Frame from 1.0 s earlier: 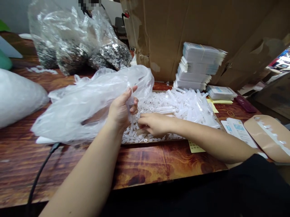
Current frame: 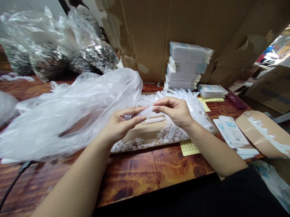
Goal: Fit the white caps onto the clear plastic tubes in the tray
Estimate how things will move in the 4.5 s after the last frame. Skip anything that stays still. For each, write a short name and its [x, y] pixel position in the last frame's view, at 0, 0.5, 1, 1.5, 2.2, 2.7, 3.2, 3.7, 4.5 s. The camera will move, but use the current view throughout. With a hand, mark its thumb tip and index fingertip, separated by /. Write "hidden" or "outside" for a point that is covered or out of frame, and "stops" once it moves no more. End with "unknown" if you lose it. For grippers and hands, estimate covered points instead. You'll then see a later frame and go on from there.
clear plastic tube: [140, 113] [145, 116] [138, 113] [141, 114] [145, 117] [144, 116] [144, 118] [184, 92] hidden
left hand: [149, 118]/[148, 112] [149, 119]/[152, 115] [144, 115]/[142, 110] [147, 118]/[143, 115] [151, 120]/[149, 117] [151, 120]/[150, 118] [150, 120]/[150, 118] [129, 101]/[127, 117] [106, 88]/[108, 99]
right hand: [151, 109]/[154, 106] [152, 109]/[155, 109] [157, 126]/[158, 127] [156, 112]/[154, 111] [153, 111]/[157, 118] [150, 114]/[157, 116] [149, 114]/[155, 118] [182, 93]/[184, 92] [128, 130]/[127, 132]

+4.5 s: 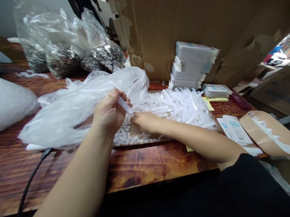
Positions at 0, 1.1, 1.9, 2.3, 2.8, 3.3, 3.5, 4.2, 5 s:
clear plastic tube: [123, 104] [149, 109] [156, 112] [158, 114] [150, 111] [146, 109] [143, 109] [157, 110] [161, 112]
left hand: [119, 84]/[120, 94] [150, 101]/[139, 107] [160, 116]/[158, 115] [161, 117]/[162, 115] [156, 113]/[155, 111] unknown
right hand: [135, 124]/[134, 127] [159, 110]/[159, 111] [164, 113]/[164, 111] [164, 113]/[167, 117] [165, 117]/[166, 119] [165, 120]/[161, 119] [164, 120]/[162, 120] [166, 112]/[162, 111] [160, 115]/[164, 117]

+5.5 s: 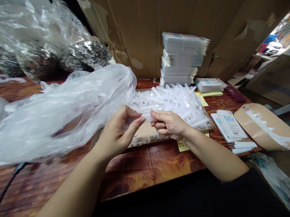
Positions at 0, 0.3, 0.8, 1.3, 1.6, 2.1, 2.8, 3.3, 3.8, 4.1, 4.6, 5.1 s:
clear plastic tube: [145, 117] [145, 111] [149, 111] hidden hidden hidden hidden hidden hidden hidden hidden hidden
clear plastic tube: hidden [142, 115] [128, 113] [116, 109] [127, 110] [143, 112] [146, 119] [130, 106] [133, 108] [142, 111] [144, 116] [147, 117]
left hand: [145, 120]/[136, 119] [144, 121]/[137, 113] [126, 103]/[124, 97] [125, 97]/[113, 106] [130, 103]/[126, 106] [142, 116]/[142, 117] [145, 121]/[146, 121] [134, 109]/[133, 110] [137, 108]/[133, 111] [146, 114]/[142, 117] unknown
right hand: [145, 109]/[153, 122] [155, 104]/[160, 113] [156, 113]/[154, 114] unknown

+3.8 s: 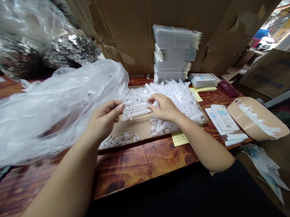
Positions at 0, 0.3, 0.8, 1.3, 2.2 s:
clear plastic tube: [125, 105] [134, 108] [137, 113] [140, 113] [140, 115]
left hand: [128, 105]/[125, 108] [138, 110]/[135, 114] unknown
right hand: [148, 107]/[148, 107] [145, 103]/[146, 97] [142, 110]/[148, 116] [140, 114]/[147, 115] [140, 107]/[150, 119]

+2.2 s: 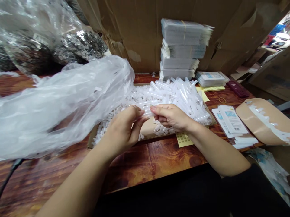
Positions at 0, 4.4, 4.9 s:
large translucent white plastic bag: [63, 107] hidden [17, 81]
right hand: [145, 106]/[156, 118] [136, 77]/[132, 76] [104, 94]/[79, 90]

